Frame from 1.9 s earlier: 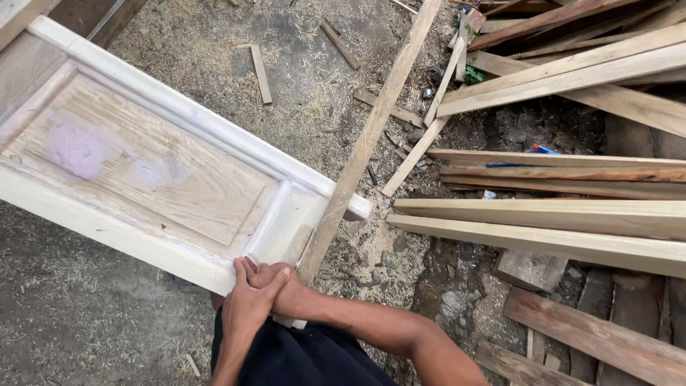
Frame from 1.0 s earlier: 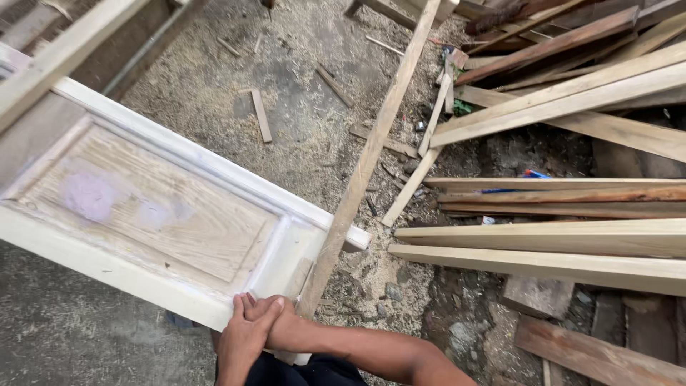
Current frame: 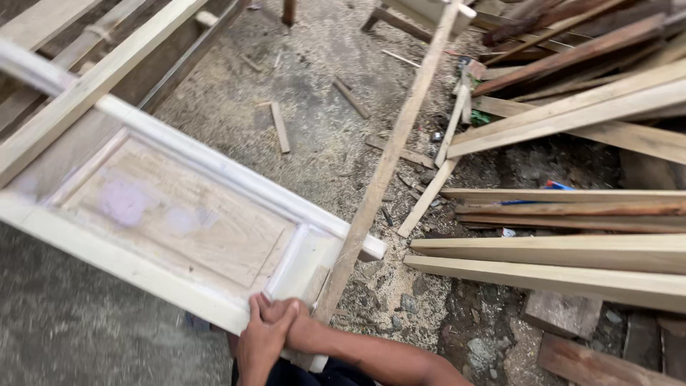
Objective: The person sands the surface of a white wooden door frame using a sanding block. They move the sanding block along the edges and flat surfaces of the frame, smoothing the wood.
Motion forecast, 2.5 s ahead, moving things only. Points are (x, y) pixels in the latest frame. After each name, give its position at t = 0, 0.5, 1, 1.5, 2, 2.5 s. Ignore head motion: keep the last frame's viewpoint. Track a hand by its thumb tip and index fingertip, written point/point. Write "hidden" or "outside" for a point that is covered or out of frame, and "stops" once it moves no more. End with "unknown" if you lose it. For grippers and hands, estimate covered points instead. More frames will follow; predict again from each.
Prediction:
folded reddish sandpaper block: (265, 299) (267, 290) (264, 289) (261, 285) (261, 284) (269, 298)
right hand: (267, 317)/(256, 295) (267, 306)/(259, 282) (260, 304)/(264, 294) (261, 310)/(256, 293) (270, 316)/(269, 303) (278, 305)/(268, 286)

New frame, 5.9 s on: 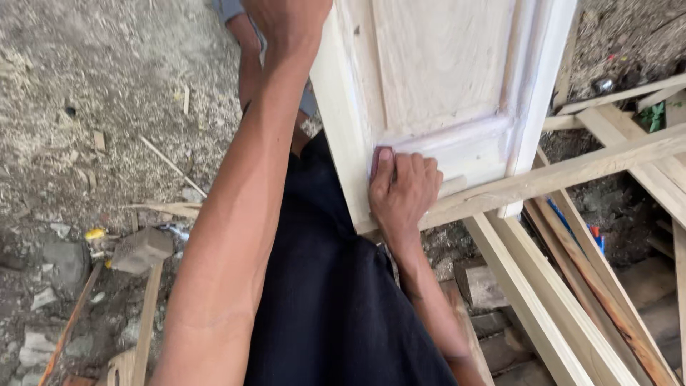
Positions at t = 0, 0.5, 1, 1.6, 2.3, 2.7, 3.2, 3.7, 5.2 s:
folded reddish sandpaper block: (378, 160) (380, 150) (371, 169) (358, 197) hidden hidden hidden hidden hidden
right hand: (388, 140)/(391, 158) (377, 163)/(390, 138) (363, 189)/(384, 152) (351, 203)/(385, 174) (365, 202)/(363, 192) (371, 205)/(367, 194) (374, 203)/(371, 191) (377, 198)/(373, 188) (376, 202)/(375, 187)

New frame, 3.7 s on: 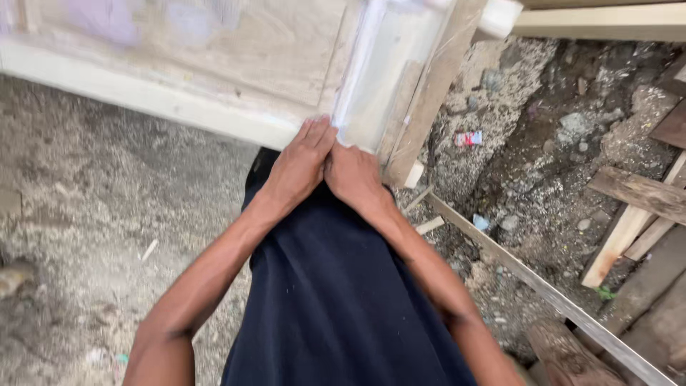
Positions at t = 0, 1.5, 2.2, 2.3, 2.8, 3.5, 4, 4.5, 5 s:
folded reddish sandpaper block: hidden hidden hidden hidden (409, 136) (423, 131) (403, 134) (418, 133) (364, 138)
left hand: (322, 156)/(333, 127) (318, 155)/(332, 132) (318, 150)/(331, 126) (318, 156)/(330, 131) (329, 151)/(309, 119) (363, 171)/(358, 142) (347, 167)/(352, 139) (342, 166)/(349, 140) (308, 128)/(305, 110)
right hand: (329, 156)/(331, 153) (327, 160)/(329, 151) (326, 154)/(328, 146) (328, 159)/(330, 153) (399, 139)/(400, 111) (413, 135)/(420, 108) (395, 136)/(396, 116) (406, 133)/(409, 114) (372, 141)/(370, 133)

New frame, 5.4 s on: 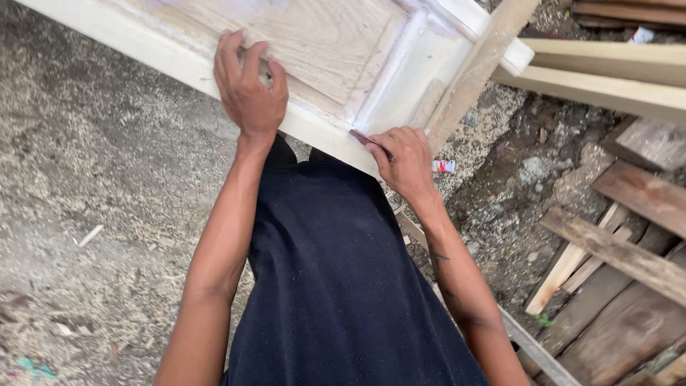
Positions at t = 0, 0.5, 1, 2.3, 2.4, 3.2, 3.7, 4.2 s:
folded reddish sandpaper block: (364, 140) (348, 133) (359, 141) (369, 150) (371, 148) (381, 144) (370, 138) (371, 142)
left hand: (270, 63)/(265, 50) (270, 64)/(268, 52) (265, 62)/(265, 52) (364, 154)/(364, 144) (364, 153)/(363, 145) (368, 151)/(375, 139) (359, 144)/(363, 135) (359, 146)/(367, 139)
right hand: (367, 146)/(372, 139) (355, 142)/(358, 138) (364, 144)/(365, 139) (376, 154)/(374, 142) (376, 155)/(373, 140) (384, 151)/(381, 140) (374, 146)/(372, 135) (376, 148)/(373, 142)

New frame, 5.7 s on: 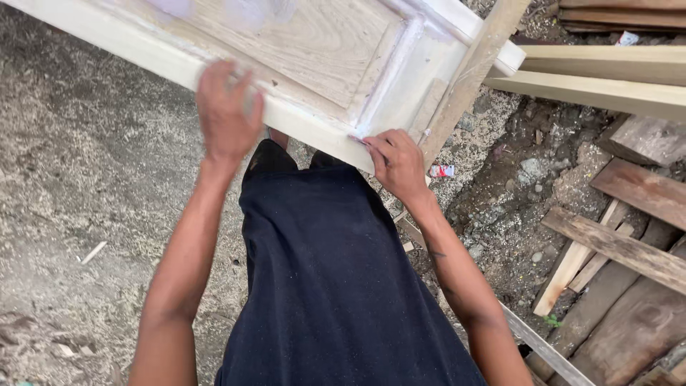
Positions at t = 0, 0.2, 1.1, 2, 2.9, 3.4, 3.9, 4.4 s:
folded reddish sandpaper block: (364, 142) (334, 133) (246, 107) (121, 49) (71, 15) (59, 8) (66, 17) (44, 7)
left hand: (260, 91)/(251, 71) (185, 51)/(155, 24) (139, 54)/(107, 46) (51, 50)/(75, 47) (12, 7)/(44, 30) (14, 8)/(50, 32) (8, 7)/(38, 27) (13, 7)/(42, 30)
right hand: (367, 146)/(364, 138) (344, 140)/(341, 132) (268, 116)/(260, 106) (137, 57)/(131, 46) (70, 17)/(82, 9) (65, 12)/(69, 2) (69, 15)/(67, 11) (58, 11)/(60, 10)

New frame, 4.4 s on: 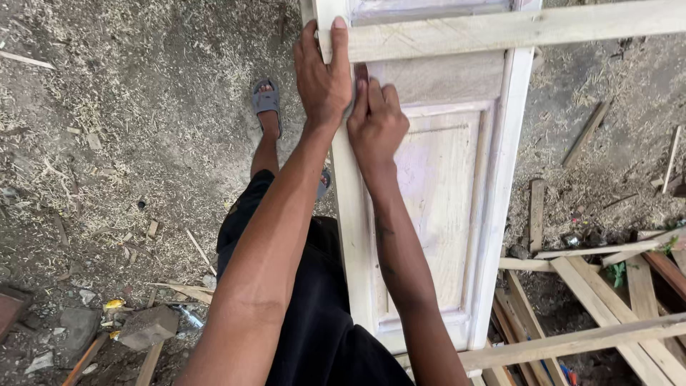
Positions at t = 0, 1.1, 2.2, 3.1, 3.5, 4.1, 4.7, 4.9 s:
folded reddish sandpaper block: (361, 75) (364, 84) (367, 105) (357, 68) (364, 74) (365, 87) (375, 108) (367, 94)
left hand: (339, 30)/(313, 20) (340, 30)/(314, 21) (343, 29)/(318, 19) (347, 29)/(315, 15) (353, 31)/(320, 18) (352, 27)/(318, 13) stops
right hand: (365, 92)/(367, 90) (363, 95)/(364, 93) (366, 106)/(369, 99) (361, 86)/(363, 83) (364, 91)/(365, 92) (365, 93)/(367, 87) (376, 111)/(382, 99) (370, 101)/(379, 88)

